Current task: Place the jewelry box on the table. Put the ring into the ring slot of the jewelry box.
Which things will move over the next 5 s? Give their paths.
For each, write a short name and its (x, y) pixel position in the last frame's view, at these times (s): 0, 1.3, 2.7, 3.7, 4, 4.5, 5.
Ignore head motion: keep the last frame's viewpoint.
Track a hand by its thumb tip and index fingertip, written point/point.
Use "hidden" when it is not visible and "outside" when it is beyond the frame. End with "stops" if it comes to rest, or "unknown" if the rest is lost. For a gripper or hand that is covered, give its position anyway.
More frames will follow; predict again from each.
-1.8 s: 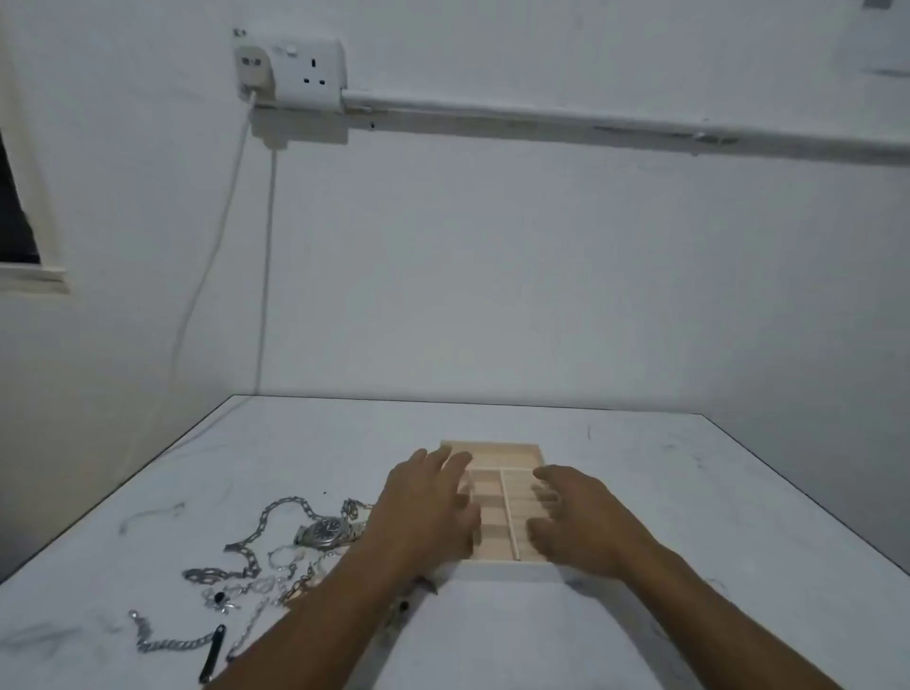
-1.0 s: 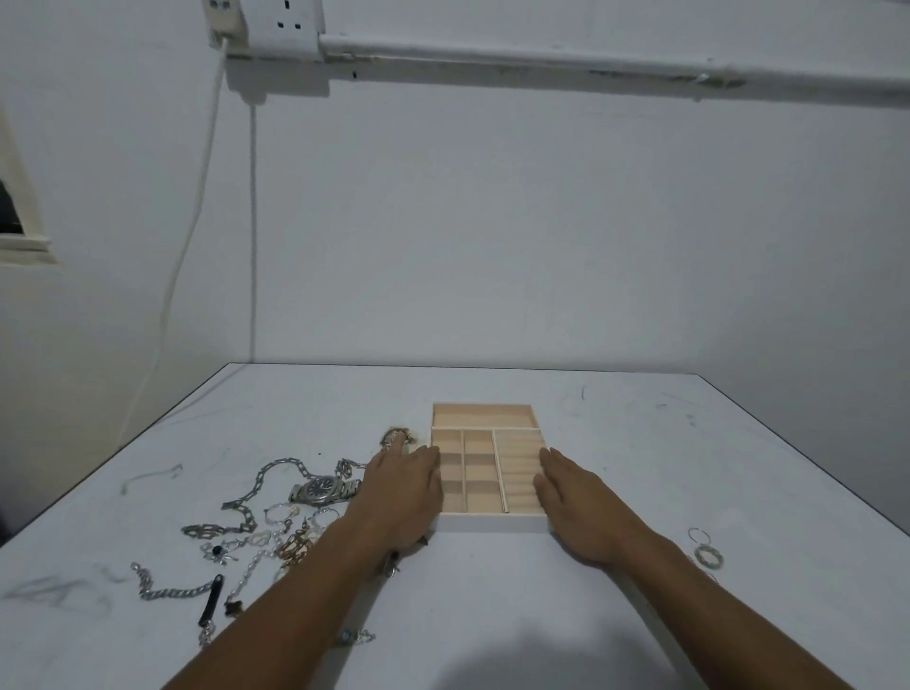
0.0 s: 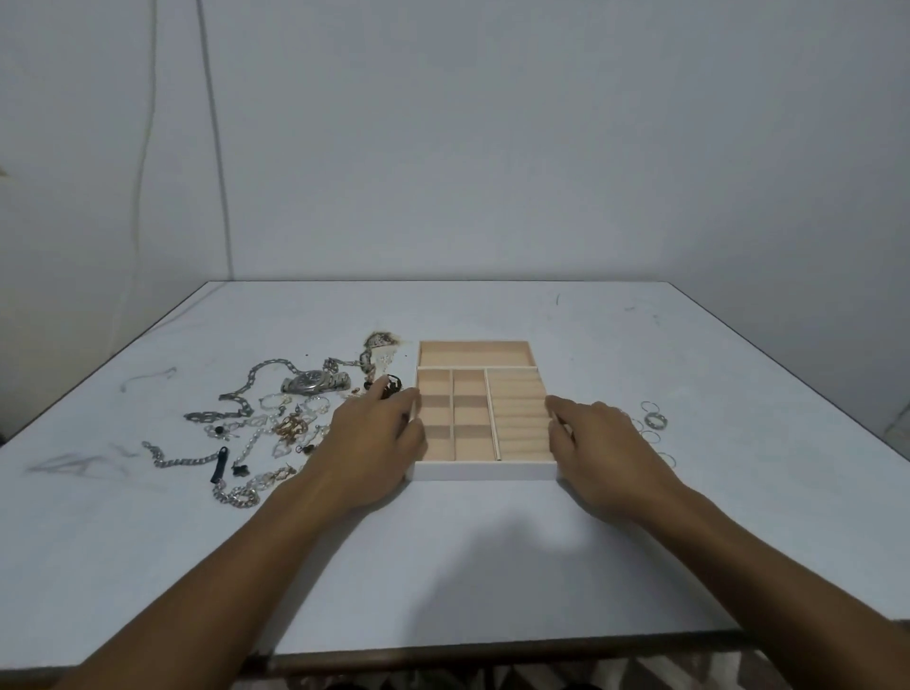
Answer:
beige-lined jewelry box: (481, 407) (490, 468) stops
thin metal ring: hidden (642, 473) (671, 457) (593, 417) (565, 416) (559, 420) (547, 421)
left hand: (416, 412)/(413, 408) (411, 476)/(420, 441) (618, 452)/(599, 429) (509, 396)/(507, 397) (510, 411)/(505, 412) (512, 415)/(516, 419) (498, 415)/(514, 418)
right hand: (557, 417)/(568, 441) (578, 486)/(558, 444) (669, 454)/(672, 455) (606, 413)/(596, 414) (576, 411)/(565, 412) (575, 413)/(561, 416) (560, 412)/(548, 417)

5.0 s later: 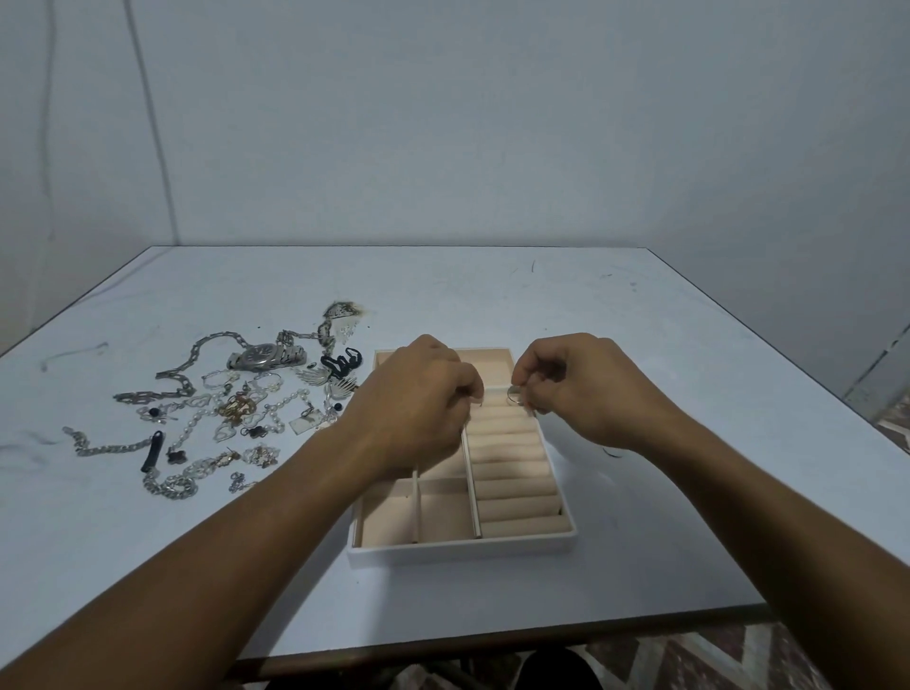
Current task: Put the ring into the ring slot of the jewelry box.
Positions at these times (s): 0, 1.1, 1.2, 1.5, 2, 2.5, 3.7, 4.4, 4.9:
thin metal ring: (515, 397) (494, 403) (494, 403) (494, 405) (493, 405) hidden hidden hidden (498, 403)
thin metal ring: hidden hidden hidden hidden hidden hidden (589, 414) (581, 401) (470, 396)
thin metal ring: hidden hidden hidden hidden hidden hidden (626, 410) (628, 408) (533, 389)
left hand: (464, 391)/(481, 394) (448, 383)/(471, 373) (448, 382)/(468, 373) (450, 382)/(467, 362) (453, 387)/(472, 368) (569, 396)/(568, 387) (592, 411)/(593, 402) (584, 387)/(586, 387) (479, 384)/(478, 383)
right hand: (529, 387)/(516, 393) (500, 390)/(491, 400) (498, 391)/(489, 400) (501, 394)/(483, 396) (503, 396)/(482, 397) (627, 388)/(614, 386) (625, 410)/(637, 408) (642, 399)/(634, 404) (545, 379)/(535, 383)

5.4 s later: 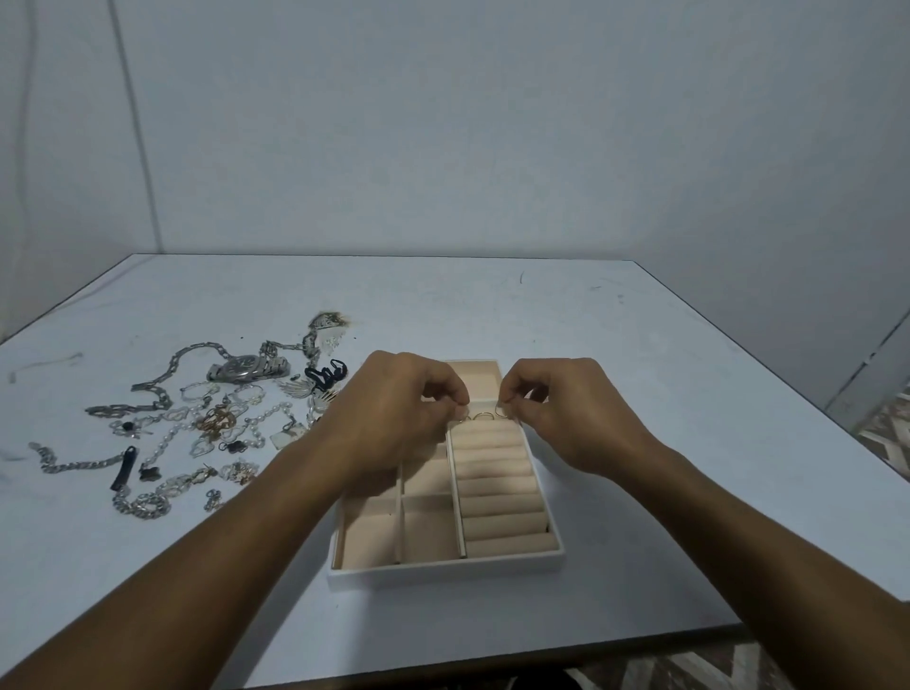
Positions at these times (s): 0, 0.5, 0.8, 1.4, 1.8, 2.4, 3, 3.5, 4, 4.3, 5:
thin metal ring: hidden hidden hidden hidden (560, 415) (560, 415) (560, 415) (560, 417) (524, 399) (488, 403) (484, 424)
thin metal ring: (601, 462) (601, 462) (601, 462) (601, 462) (601, 462) (601, 462) (600, 459) (592, 460) (587, 456) (546, 419) (522, 415)
left hand: (463, 404)/(467, 407) (464, 405)/(466, 406) (464, 404)/(468, 407) (469, 417)/(473, 413) (451, 421)/(477, 413) (496, 404)/(505, 397) (567, 415)/(574, 398) (550, 411)/(560, 404) (525, 387)/(523, 385) (489, 394)/(492, 393) (492, 410)/(486, 404)
right hand: (508, 398)/(501, 406) (510, 403)/(492, 406) (518, 406)/(493, 405) (551, 401)/(516, 396) (606, 400)/(573, 402) (623, 427)/(597, 432) (591, 457)/(589, 449) (596, 455)/(593, 455) (591, 450)/(601, 455) (562, 410)/(553, 416) (537, 407)/(527, 412)

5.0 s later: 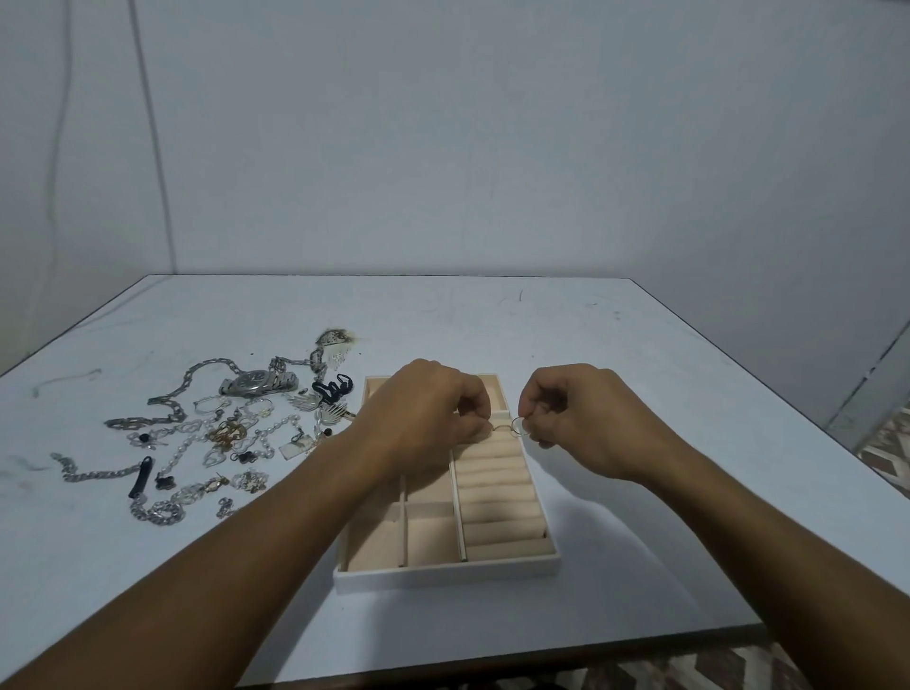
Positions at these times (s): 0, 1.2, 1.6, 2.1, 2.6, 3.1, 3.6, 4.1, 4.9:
thin metal ring: (520, 425) (516, 429) (504, 433) (502, 440) (503, 441) hidden hidden hidden hidden
thin metal ring: (556, 414) (556, 414) (556, 414) (556, 414) (556, 414) (556, 414) (556, 414) (559, 416) (508, 409)
thin metal ring: (608, 403) (608, 403) (608, 403) (608, 403) (608, 403) (608, 403) (608, 403) (603, 404) (563, 399)
left hand: (491, 421)/(486, 415) (472, 429)/(501, 425) (454, 418)/(482, 419) (462, 407)/(483, 405) (479, 415)/(495, 404) (559, 407)/(563, 397) (563, 407)/(556, 402) (564, 407)/(561, 400) (504, 395)/(507, 401)
right hand: (535, 417)/(525, 422) (529, 418)/(519, 424) (511, 420)/(504, 429) (519, 432)/(496, 435) (524, 438)/(494, 432) (612, 415)/(613, 372) (615, 393)/(620, 407) (597, 400)/(618, 402) (565, 398)/(566, 398)

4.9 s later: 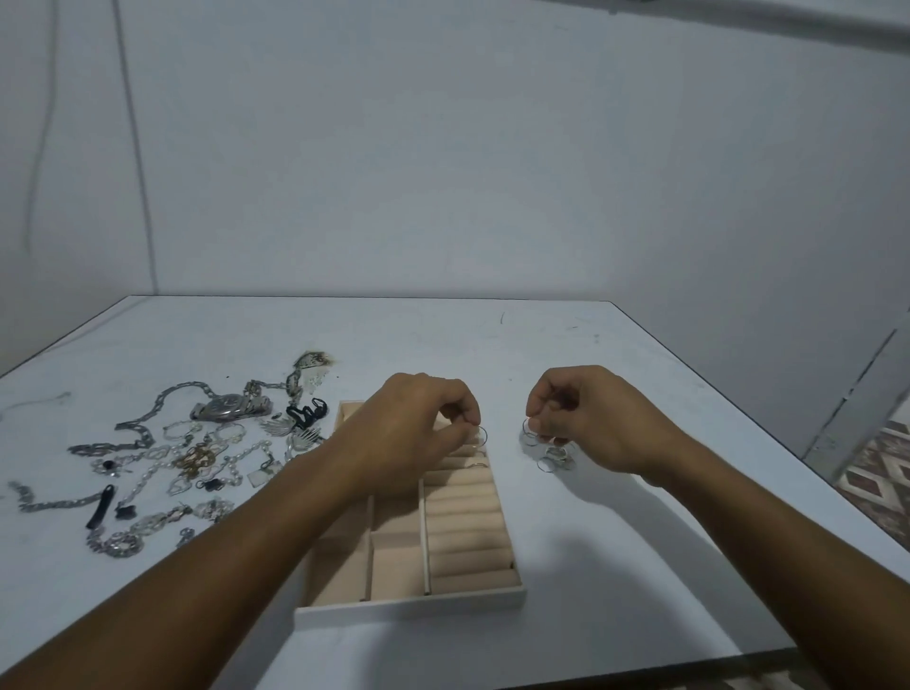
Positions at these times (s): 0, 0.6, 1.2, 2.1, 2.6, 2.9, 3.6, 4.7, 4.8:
thin metal ring: (478, 435) (430, 475) (435, 480) stops
thin metal ring: (532, 425) (471, 461) (469, 468) (460, 476) (454, 479) (452, 479) (454, 484) hidden hidden
left hand: (473, 422)/(476, 428) (432, 461)/(436, 461) (443, 467)/(448, 469) (414, 480)/(444, 474) (410, 469)/(435, 456) (417, 467)/(436, 457) (431, 455)/(444, 443) (531, 426)/(535, 421) (533, 428)/(531, 419)
right hand: (535, 424)/(536, 425) (485, 447)/(470, 452) (481, 455)/(466, 460) (465, 458)/(455, 470) (458, 463)/(447, 476) (452, 468)/(443, 475) (474, 491)/(443, 486) (542, 461)/(530, 453) (540, 461)/(532, 455)

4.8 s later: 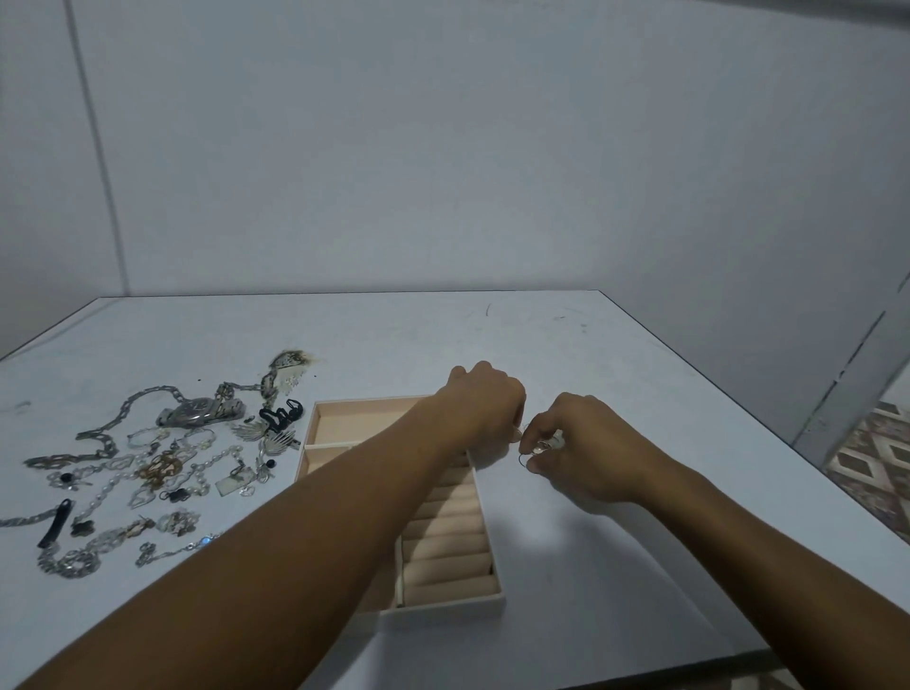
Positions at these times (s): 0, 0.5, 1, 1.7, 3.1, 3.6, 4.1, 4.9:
thin metal ring: (513, 435) (513, 427) (464, 427) (393, 465) (402, 479) (411, 487) stops
thin metal ring: (528, 460) (530, 462) (525, 464) (453, 468) (452, 483) stops
left hand: (517, 423)/(516, 414) (512, 418)/(513, 415) (464, 406)/(465, 407) (395, 450)/(394, 456) (404, 467)/(403, 470) (419, 484)/(412, 494) (423, 495)/(426, 501) (392, 505)/(430, 501)
right hand: (524, 457)/(516, 451) (524, 460)/(525, 452) (536, 447)/(535, 455) (470, 450)/(458, 462) (471, 474)/(459, 481) (473, 473)/(453, 479) (571, 423)/(551, 421) (529, 426)/(541, 430)

